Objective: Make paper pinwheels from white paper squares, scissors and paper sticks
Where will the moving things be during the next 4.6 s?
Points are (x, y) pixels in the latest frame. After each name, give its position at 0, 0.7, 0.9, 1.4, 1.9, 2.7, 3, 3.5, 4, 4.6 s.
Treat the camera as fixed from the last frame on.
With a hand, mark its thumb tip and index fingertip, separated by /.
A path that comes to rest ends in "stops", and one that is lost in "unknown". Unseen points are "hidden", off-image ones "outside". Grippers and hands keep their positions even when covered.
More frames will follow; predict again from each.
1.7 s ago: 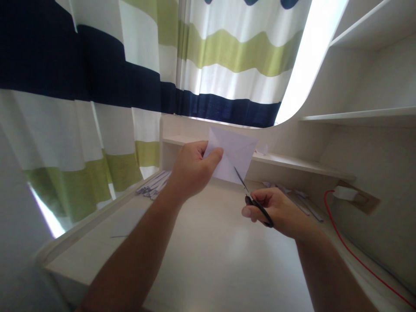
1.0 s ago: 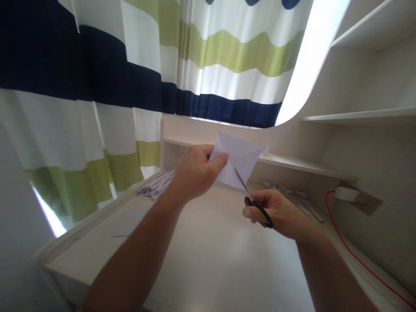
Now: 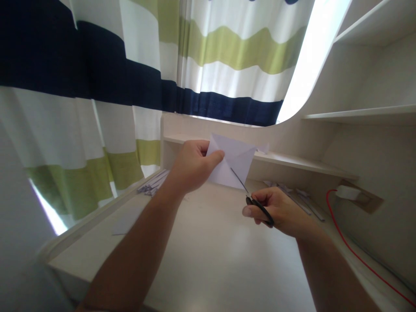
creased white paper square: (229, 161) (231, 162) (231, 162) (226, 161) (243, 189) (246, 158) (234, 140) (238, 141) (243, 146) (247, 149)
black-handled scissors: (249, 196) (250, 195) (251, 196) (268, 186) (272, 174) (285, 169) (266, 187) (261, 188) (263, 192) (263, 193)
left hand: (224, 153)/(226, 158) (226, 154)/(227, 161) (226, 154)/(227, 162) (221, 154)/(222, 160) (240, 181)/(239, 182) (244, 162)/(237, 169) (232, 145)/(228, 151) (234, 147)/(227, 155) (239, 150)/(231, 160) (242, 152)/(234, 163)
right hand: (239, 214)/(257, 220) (239, 213)/(258, 220) (240, 213)/(258, 219) (258, 200)/(268, 209) (252, 189)/(258, 188) (261, 178)/(262, 184) (258, 204)/(259, 210) (254, 213)/(256, 204) (254, 217)/(264, 215) (253, 214)/(264, 214)

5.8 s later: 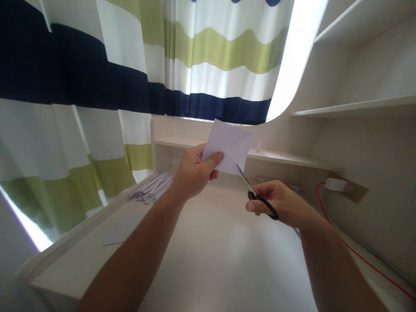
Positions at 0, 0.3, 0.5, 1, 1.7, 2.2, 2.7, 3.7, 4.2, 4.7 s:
creased white paper square: (228, 148) (228, 147) (227, 147) (230, 150) (234, 155) (234, 155) (235, 156) (236, 156) (239, 167) (252, 182)
black-handled scissors: (251, 188) (252, 188) (252, 187) (252, 187) (253, 187) (253, 187) (254, 187) (253, 187) (291, 160) (280, 165)
left hand: (226, 152)/(221, 161) (226, 152)/(220, 162) (226, 152)/(221, 162) (228, 155)/(223, 165) (230, 160)/(225, 170) (229, 161)/(224, 169) (232, 163)/(227, 171) (232, 162)/(228, 169) (230, 171)/(231, 177) (244, 185)/(242, 183)
right hand: (243, 209)/(259, 212) (244, 207)/(260, 212) (245, 205)/(261, 211) (243, 206)/(259, 211) (242, 206)/(258, 211) (243, 205)/(260, 211) (243, 203)/(259, 210) (243, 204)/(259, 209) (272, 169)/(271, 174) (258, 176)/(265, 182)

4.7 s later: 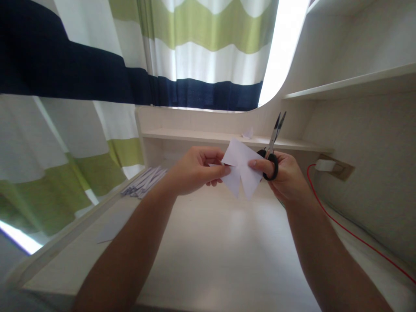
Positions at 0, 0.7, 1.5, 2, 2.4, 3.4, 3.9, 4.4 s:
creased white paper square: (242, 168) (240, 165) (242, 146) (236, 148) (233, 147) (204, 129) (205, 126) (214, 131)
black-handled scissors: (270, 148) (274, 144) (278, 146) (269, 150) (260, 150) (233, 168) (226, 171) (227, 169)
left hand: (234, 171)/(231, 170) (236, 168)/(234, 161) (238, 166)/(235, 170) (236, 156)/(231, 164) (229, 156)/(224, 162) (205, 140)/(200, 145) (207, 138)/(202, 143) (214, 143)/(210, 149)
right hand: (248, 161)/(255, 167) (251, 159)/(263, 169) (253, 152)/(257, 157) (246, 156)/(250, 163) (239, 159)/(245, 168) (225, 185)/(231, 190) (218, 194)/(226, 189) (218, 190)/(222, 186)

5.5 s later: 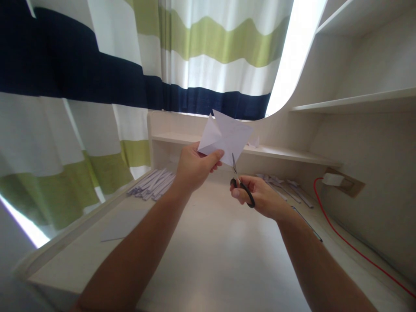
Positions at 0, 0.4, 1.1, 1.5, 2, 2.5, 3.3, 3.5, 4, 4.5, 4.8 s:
creased white paper square: (225, 139) (225, 139) (223, 140) (223, 141) (227, 145) stops
right hand: (227, 196)/(232, 195) (228, 192)/(237, 198) (227, 191)/(240, 198) (228, 190)/(241, 198) (228, 188)/(240, 197) (229, 188)/(241, 197) stops

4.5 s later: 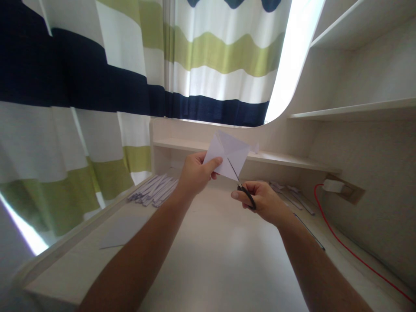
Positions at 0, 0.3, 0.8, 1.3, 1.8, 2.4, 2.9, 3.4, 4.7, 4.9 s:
creased white paper square: (226, 154) (227, 155) (228, 155) (228, 155) (232, 172) (245, 169) (242, 169) (217, 147) (222, 150) (222, 150)
black-handled scissors: (239, 183) (240, 183) (240, 183) (240, 184) (277, 162) (274, 166) (266, 168) (240, 186) stops
left hand: (223, 158)/(220, 166) (223, 157)/(221, 167) (223, 158)/(221, 167) (223, 157)/(220, 166) (225, 175)/(227, 178) (243, 180)/(237, 182) (236, 174)/(231, 178) (216, 156)/(214, 159) (221, 158)/(217, 162) (220, 157)/(216, 162)
right hand: (229, 196)/(244, 203) (230, 196)/(243, 203) (229, 195)/(244, 203) (229, 196)/(243, 204) (258, 169)/(259, 171) (250, 174)/(254, 173) (245, 176)/(250, 184) (233, 204)/(236, 207) (231, 202)/(242, 208) (231, 199)/(243, 207)

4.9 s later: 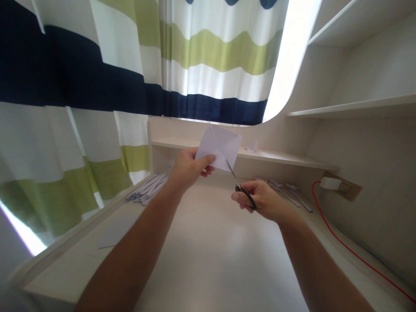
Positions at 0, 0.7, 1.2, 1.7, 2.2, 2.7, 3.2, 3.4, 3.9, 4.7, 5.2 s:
creased white paper square: (219, 148) (223, 152) (224, 154) (223, 154) (225, 155) stops
left hand: (218, 156)/(214, 160) (221, 160)/(218, 163) (221, 161)/(218, 165) (220, 159)/(217, 164) (222, 162)/(220, 166) (220, 156)/(219, 160) stops

